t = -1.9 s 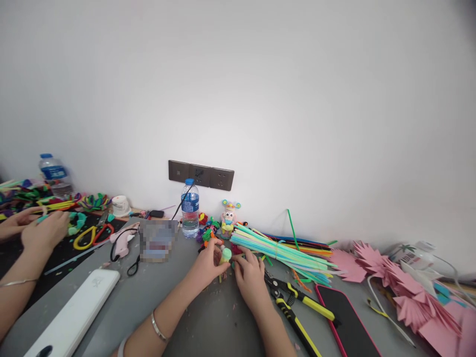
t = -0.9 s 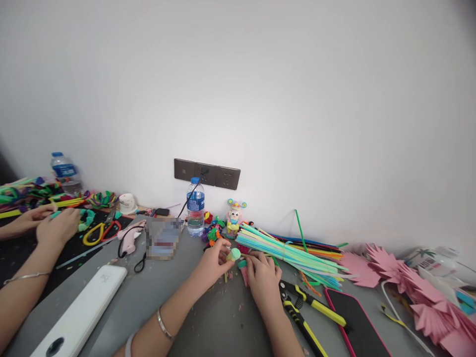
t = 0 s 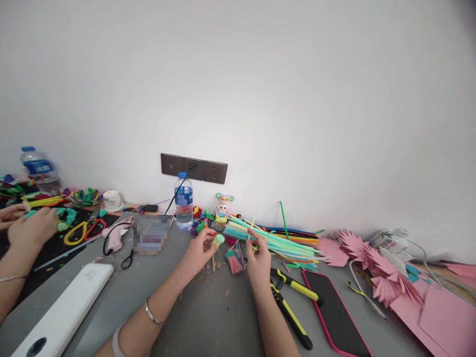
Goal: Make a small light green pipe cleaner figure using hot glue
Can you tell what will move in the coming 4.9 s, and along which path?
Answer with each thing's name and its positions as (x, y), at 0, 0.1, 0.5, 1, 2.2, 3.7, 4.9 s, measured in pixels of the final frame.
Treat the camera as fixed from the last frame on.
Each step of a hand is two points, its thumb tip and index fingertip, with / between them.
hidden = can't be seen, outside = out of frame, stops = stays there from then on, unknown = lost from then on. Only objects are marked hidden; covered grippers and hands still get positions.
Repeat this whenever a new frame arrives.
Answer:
small green and yellow pipe cleaner figure: (218, 241) (218, 242) (219, 248) (219, 249) (203, 257) stops
pale yellow pipe cleaner: (251, 230) (250, 231) (252, 232) (244, 245) (246, 256) (240, 257) (240, 257)
left hand: (218, 243)/(217, 237) (217, 243)/(216, 236) (216, 242)/(217, 242) (219, 251)/(218, 244) (212, 239)/(206, 249) stops
right hand: (250, 241)/(248, 229) (250, 240)/(247, 229) (252, 238)/(248, 238) (241, 239)/(239, 238) (239, 244)/(231, 243) (240, 234)/(239, 234) (244, 213)/(240, 215)

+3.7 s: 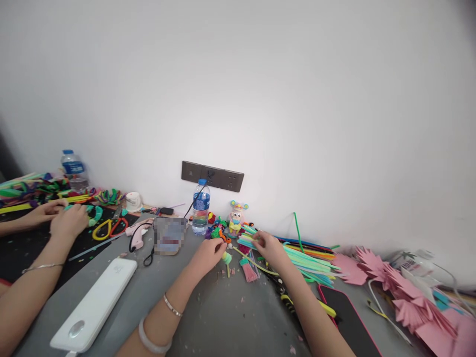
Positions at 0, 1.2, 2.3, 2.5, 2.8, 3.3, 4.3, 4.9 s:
light green pipe cleaner: hidden hidden (273, 240) (272, 241) (271, 242) (272, 252) (264, 248) (247, 237)
left hand: (226, 243)/(221, 256) (226, 244)/(221, 256) (223, 251)/(220, 259) (224, 251)/(222, 257) (224, 244)/(226, 245) (236, 255)/(240, 254) (230, 245)/(231, 242) (212, 226)/(212, 229)
right hand: (255, 242)/(254, 242) (260, 222)/(256, 223) (277, 243)/(275, 244) (274, 244)/(272, 244) (270, 248)/(268, 248) (263, 251)/(260, 253) (267, 249)/(266, 250) (269, 249)/(268, 250)

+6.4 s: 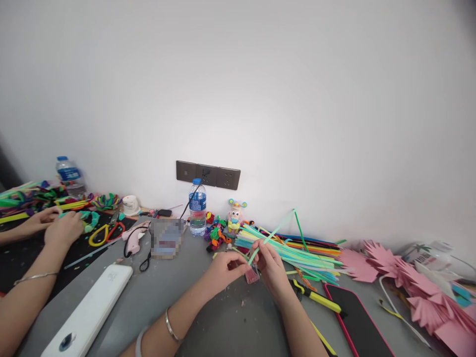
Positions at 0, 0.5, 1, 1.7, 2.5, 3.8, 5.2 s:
light green pipe cleaner: (268, 238) (263, 237) (264, 237) (283, 260) (278, 243) (281, 233) (261, 236)
left hand: (250, 265)/(250, 273) (258, 276)/(245, 281) (259, 280)/(250, 286) (238, 246)/(236, 253) (241, 249)/(237, 257) (212, 261)/(225, 258) (245, 268)/(239, 272)
right hand: (261, 243)/(253, 248) (259, 243)/(250, 251) (260, 243)/(252, 251) (252, 250)/(254, 257) (255, 246)/(253, 251) (265, 240)/(261, 246) (249, 248)/(250, 253)

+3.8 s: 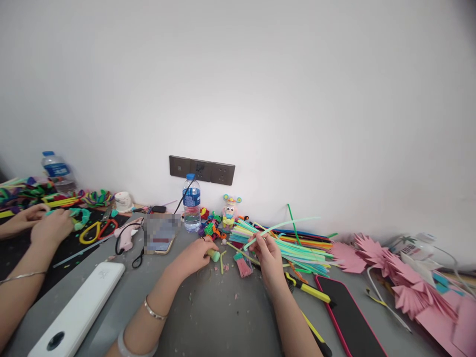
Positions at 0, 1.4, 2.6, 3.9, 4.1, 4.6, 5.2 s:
light green pipe cleaner: (274, 227) (254, 231) (253, 232) (259, 238) (258, 232) (284, 267) (263, 231)
left hand: (206, 257)/(219, 253) (238, 262)/(232, 266) (242, 262)/(238, 270) (237, 254)/(230, 263) (238, 262)/(233, 269) (231, 241)/(226, 250) (237, 248)/(234, 260)
right hand: (258, 235)/(255, 240) (242, 243)/(244, 247) (246, 242)/(247, 254) (243, 243)/(243, 253) (242, 247)/(242, 253) (238, 247)/(238, 252) (246, 242)/(241, 250)

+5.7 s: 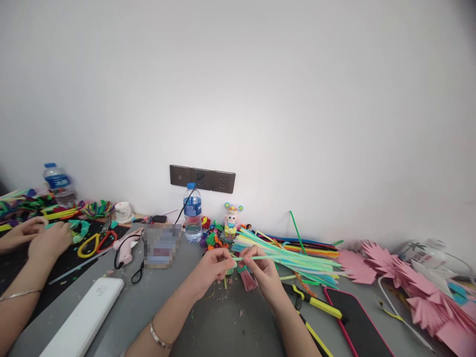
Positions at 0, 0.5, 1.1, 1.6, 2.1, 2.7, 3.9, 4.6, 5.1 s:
light green pipe cleaner: (271, 258) (273, 255) (249, 249) (279, 277) (265, 248) (245, 255) (271, 287) (256, 247) (269, 257)
left hand: (239, 260)/(228, 267) (236, 251)/(230, 263) (245, 282)/(236, 287) (231, 249)/(222, 260) (238, 261)/(232, 273) (243, 288)/(236, 295) (228, 247)/(225, 256) (244, 272)/(238, 282) (235, 254)/(232, 264)
right hand: (246, 256)/(245, 263) (248, 253)/(244, 257) (242, 260)/(239, 264) (238, 262)/(238, 266) (245, 256)/(242, 264) (239, 264)/(236, 273) (233, 264)/(233, 262) (246, 257)/(242, 265) (244, 254)/(245, 260)

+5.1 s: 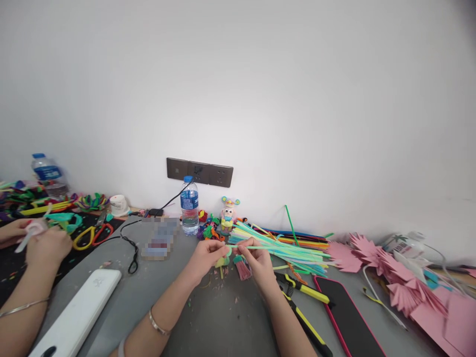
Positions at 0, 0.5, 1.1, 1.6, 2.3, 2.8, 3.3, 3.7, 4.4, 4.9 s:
light green pipe cleaner: (264, 248) (263, 274) (265, 250) (269, 269) (256, 239) (261, 248) (242, 284) (244, 285) (226, 281) (213, 249)
left hand: (231, 246)/(228, 255) (226, 239)/(223, 248) (230, 241)/(225, 252) (225, 239)/(222, 247) (236, 250)/(233, 261) (233, 247)/(227, 259) (225, 237)/(221, 247) (232, 243)/(227, 253) (230, 240)/(232, 248) (235, 250)/(234, 248)
right hand: (240, 246)/(241, 251) (228, 253)/(230, 256) (241, 245)/(241, 250) (234, 248)/(235, 254) (242, 246)/(241, 249) (240, 247)/(239, 252) (232, 253)/(225, 250) (230, 249)/(234, 257) (234, 246)/(235, 253) (243, 242)/(244, 248)

